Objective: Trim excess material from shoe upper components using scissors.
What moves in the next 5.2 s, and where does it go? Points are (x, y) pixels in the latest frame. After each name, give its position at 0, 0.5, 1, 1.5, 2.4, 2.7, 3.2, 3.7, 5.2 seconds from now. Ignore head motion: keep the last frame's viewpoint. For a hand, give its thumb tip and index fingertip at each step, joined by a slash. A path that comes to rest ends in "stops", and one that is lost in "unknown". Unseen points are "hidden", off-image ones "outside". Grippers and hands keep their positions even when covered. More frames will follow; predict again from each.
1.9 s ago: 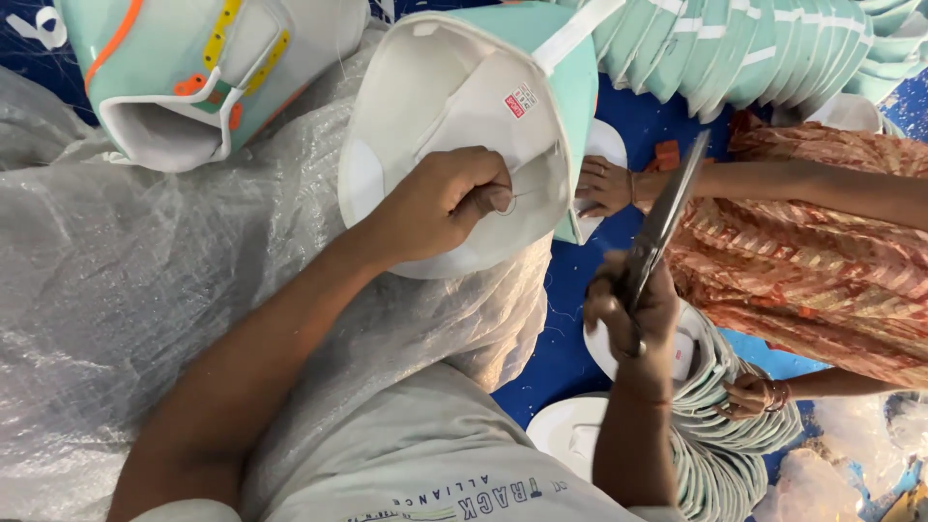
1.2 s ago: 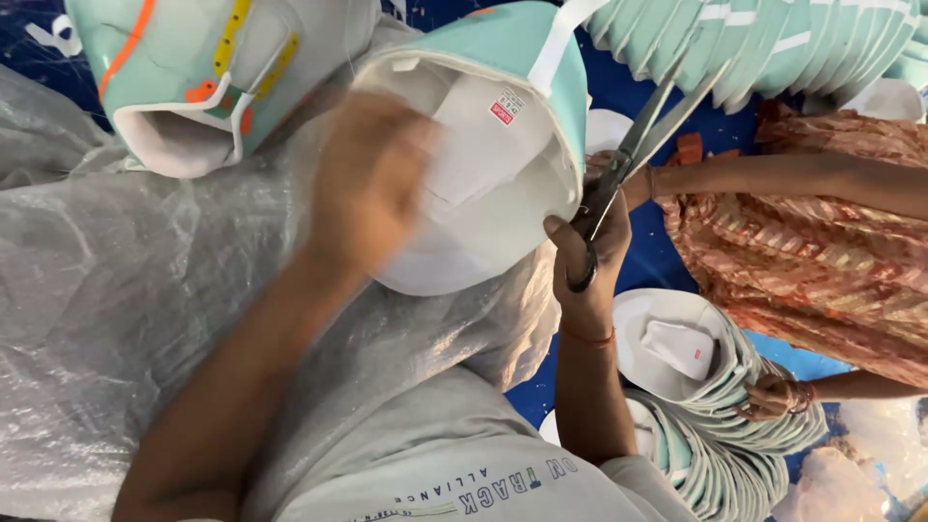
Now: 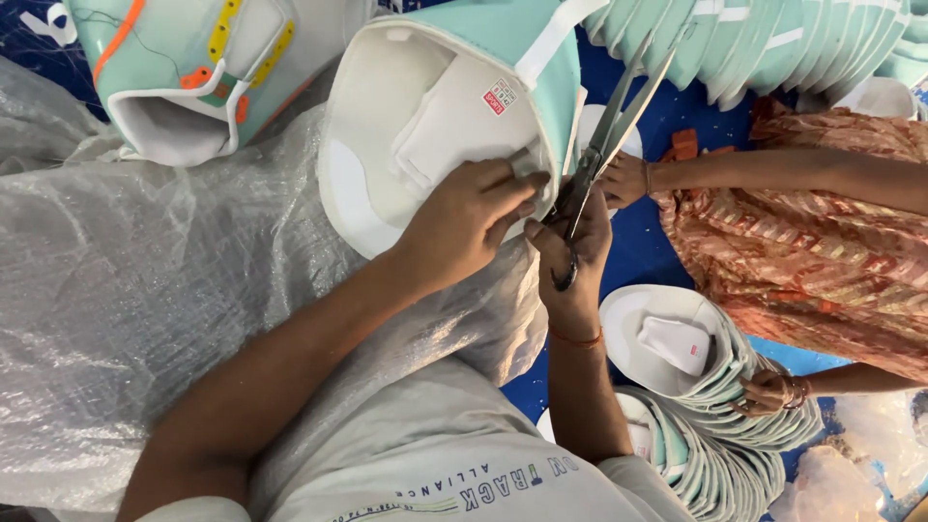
large metal scissors with black handles: (589, 168) (596, 171) (566, 300) (560, 267) (588, 226) (651, 177) (624, 134) (722, 178) (720, 175)
mint and white shoe upper: (450, 128) (453, 127) (449, 122) (449, 121) (442, 131) (441, 135) (454, 151) (527, 140) (539, 155)
left hand: (518, 214)/(545, 182) (512, 212)/(523, 206) (508, 203)/(503, 199) (487, 207)/(504, 206) (499, 221)/(498, 214) (500, 223)/(498, 215) (294, 117)/(297, 108) (439, 193)/(409, 98) (438, 272)/(468, 255)
right hand: (537, 227)/(558, 180) (539, 230)/(559, 186) (592, 367)/(539, 309) (587, 327)/(542, 278) (635, 284)/(567, 247) (601, 244)/(607, 208) (554, 174)/(593, 159) (619, 194)/(664, 188) (634, 204)/(656, 184)

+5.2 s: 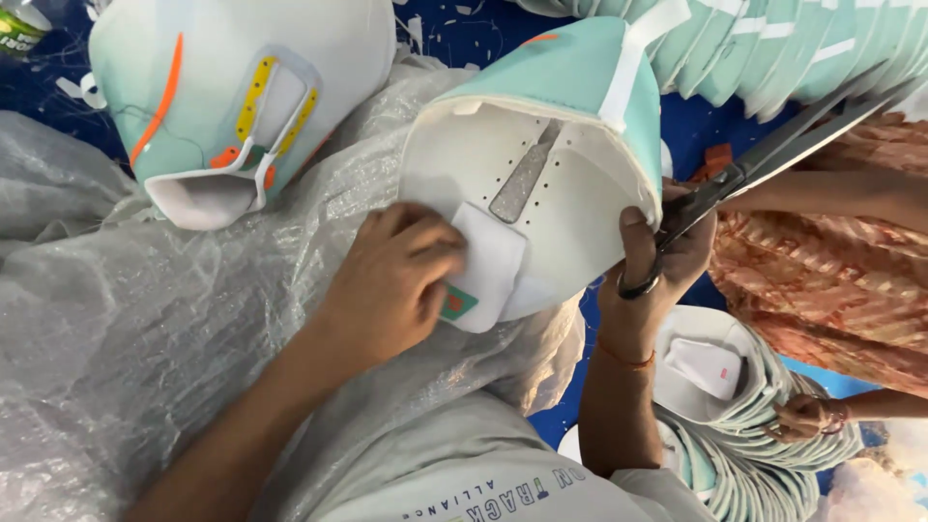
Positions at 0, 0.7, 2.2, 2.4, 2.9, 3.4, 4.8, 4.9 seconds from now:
large metal scissors with black handles: (725, 183) (723, 234) (695, 201) (687, 196) (679, 189) (557, 309) (536, 265) (541, 261)
mint and white shoe upper: (534, 167) (523, 211) (513, 197) (509, 195) (491, 196) (493, 188) (483, 180) (483, 180)
left hand: (435, 288)/(465, 270) (556, 211)/(574, 201) (533, 229)/(550, 207) (515, 212)/(523, 200) (459, 217)/(472, 209) (472, 220)/(482, 216) (503, 257)/(512, 249) (500, 261)/(512, 251)
right hand: (634, 215)/(658, 193) (618, 270)/(648, 229) (611, 241)/(624, 212) (590, 229)/(601, 225) (592, 223)/(612, 194) (587, 384)/(530, 317) (543, 311)/(518, 286) (538, 316)/(521, 286)

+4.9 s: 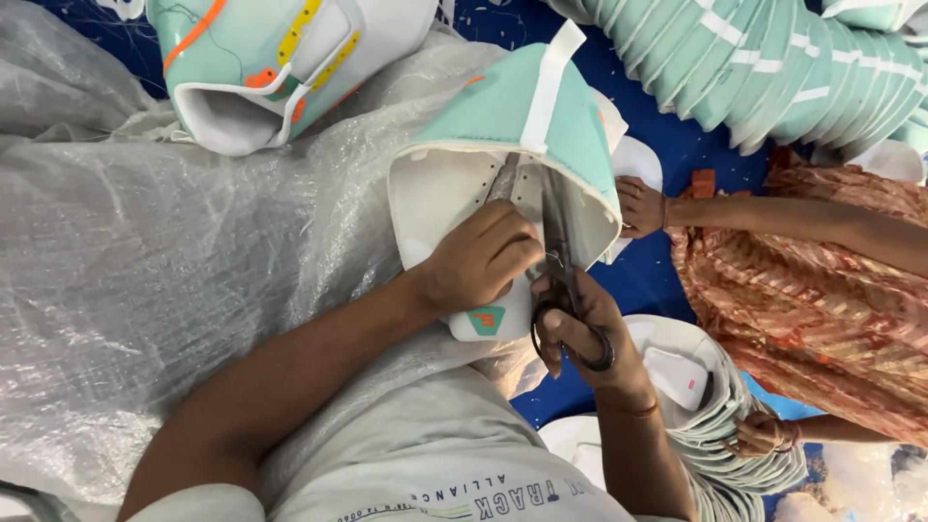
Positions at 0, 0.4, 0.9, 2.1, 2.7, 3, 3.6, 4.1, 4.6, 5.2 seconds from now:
large metal scissors with black handles: (557, 264) (543, 259) (660, 283) (584, 92) (410, 369) (402, 300) (556, 237) (490, 186) (394, 113) (410, 294)
mint and white shoe upper: (505, 181) (524, 182) (514, 187) (398, 240) (91, 362) (88, 370) (70, 369) (103, 337) (238, 279) (87, 259)
left hand: (519, 260)/(533, 250) (286, 73)/(256, 52) (431, 164)/(448, 122) (199, 47)/outside (15, 124)/outside (75, 235)/(44, 213) (0, 235)/outside (45, 182)/outside (132, 121)/(93, 86) (166, 161)/(135, 130)
right hand: (551, 316)/(534, 287) (522, 310)/(528, 279) (566, 324)/(604, 275) (501, 166)/(539, 121) (518, 378)/(399, 435) (446, 365)/(402, 354) (434, 396)/(412, 352) (432, 331)/(453, 240) (332, 222)/(350, 168) (499, 348)/(389, 353)

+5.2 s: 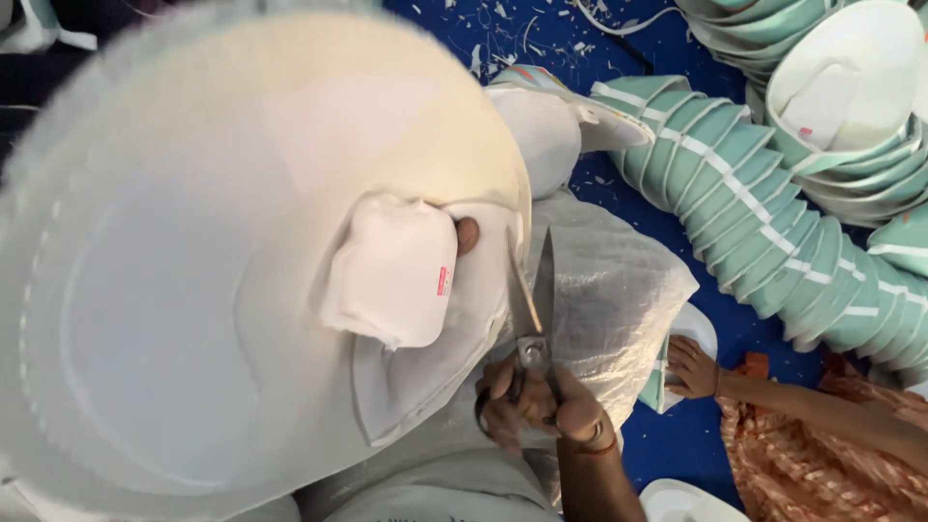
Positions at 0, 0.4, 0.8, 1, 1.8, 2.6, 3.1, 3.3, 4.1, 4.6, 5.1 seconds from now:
large metal scissors with black handles: (532, 351) (530, 335) (576, 290) (554, 259) (533, 265) (640, 236) (686, 193) (675, 201) (543, 240) (527, 236) (653, 208)
mint and white shoe upper: (268, 254) (259, 267) (249, 236) (340, 348) (288, 289) (528, 132) (598, 135) (600, 141) (503, 241) (489, 222) (636, 189)
left hand: (360, 205)/(357, 180) (365, 216)/(359, 191) (368, 220)/(361, 194) (368, 222)/(361, 196) (404, 173)/(392, 136) (419, 151)/(410, 109) (450, 177)/(442, 147) (438, 201)/(443, 154) (474, 222)/(479, 214) (521, 256)/(508, 227) (406, 185)/(393, 142)
right hand: (597, 414)/(496, 394) (543, 396)/(502, 367) (560, 374)/(513, 307) (496, 333)/(494, 271) (480, 324)/(490, 271) (541, 278)/(589, 215) (611, 207)/(644, 153) (600, 222)/(628, 174) (497, 311)/(499, 255) (485, 297)/(496, 233) (573, 266)/(599, 240)

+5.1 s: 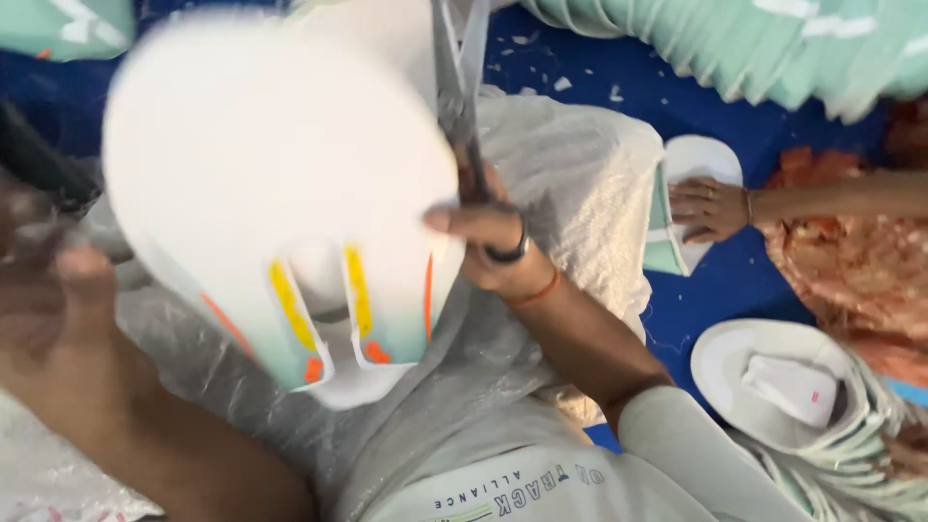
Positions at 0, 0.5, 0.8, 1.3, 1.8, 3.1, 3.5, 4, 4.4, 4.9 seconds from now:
large metal scissors with black handles: (464, 130) (454, 128) (450, 127) (490, 99) (611, 142) (702, 146) (522, 297) (497, 282) (511, 289) (504, 300)
mint and white shoe upper: (290, 203) (466, 134) (783, 91) (704, 345) stops
mint and white shoe upper: (377, 29) (377, 29) (377, 29) (330, 115) (220, 166) (457, 212) (449, 192) (434, 196) stops
left hand: (91, 288)/(77, 226) (523, 275)/(490, 166) (790, 190)/(827, 157) (395, 104)/(332, 33) (232, 176)/(232, 150) (486, 268)/(493, 239) (438, 214)/(427, 195) (427, 223)/(426, 222) (449, 253)/(431, 233) (437, 262)/(434, 253)
right hand: (407, 241)/(412, 204) (447, 159)/(425, 133) (403, 185)/(414, 146) (440, 157)/(445, 112) (532, 179)/(559, 118) (613, 182)/(691, 152) (527, 354)/(512, 307) (507, 324)/(490, 308) (511, 337)/(494, 298) (532, 341)/(497, 319)

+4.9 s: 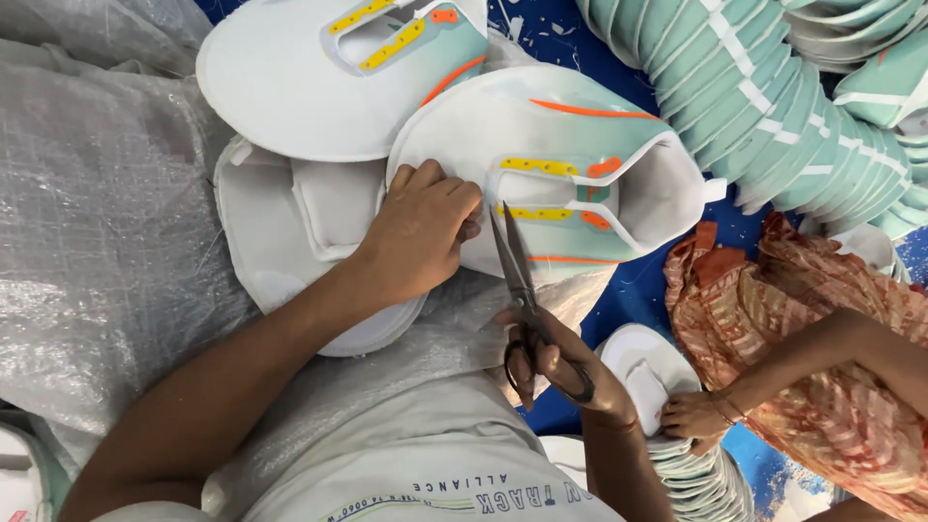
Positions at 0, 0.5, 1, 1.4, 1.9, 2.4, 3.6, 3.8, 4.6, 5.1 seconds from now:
large metal scissors with black handles: (523, 300) (526, 292) (566, 295) (575, 295) (574, 312) (588, 315) (531, 282) (533, 292) (535, 265) (518, 270)
mint and white shoe upper: (544, 168) (558, 172) (557, 173) (589, 186) (589, 186) (580, 204) (567, 163) (560, 163) (565, 146) (561, 156)
left hand: (460, 234)/(465, 224) (460, 223)/(468, 210) (523, 217)/(533, 202) (447, 109)/(449, 73) (664, 193)/(687, 169) (537, 157)/(530, 92) (486, 192)/(494, 178) (492, 188)/(491, 183) (483, 167)/(490, 139) (469, 167)/(479, 164)
right hand: (553, 355)/(498, 314) (513, 345)/(498, 316) (531, 336)/(546, 283) (538, 333)/(555, 281) (531, 340)/(556, 295) (544, 336)/(573, 297) (539, 335)/(532, 263) (554, 339)/(533, 270) (540, 328)/(522, 249) (543, 319)/(505, 258)

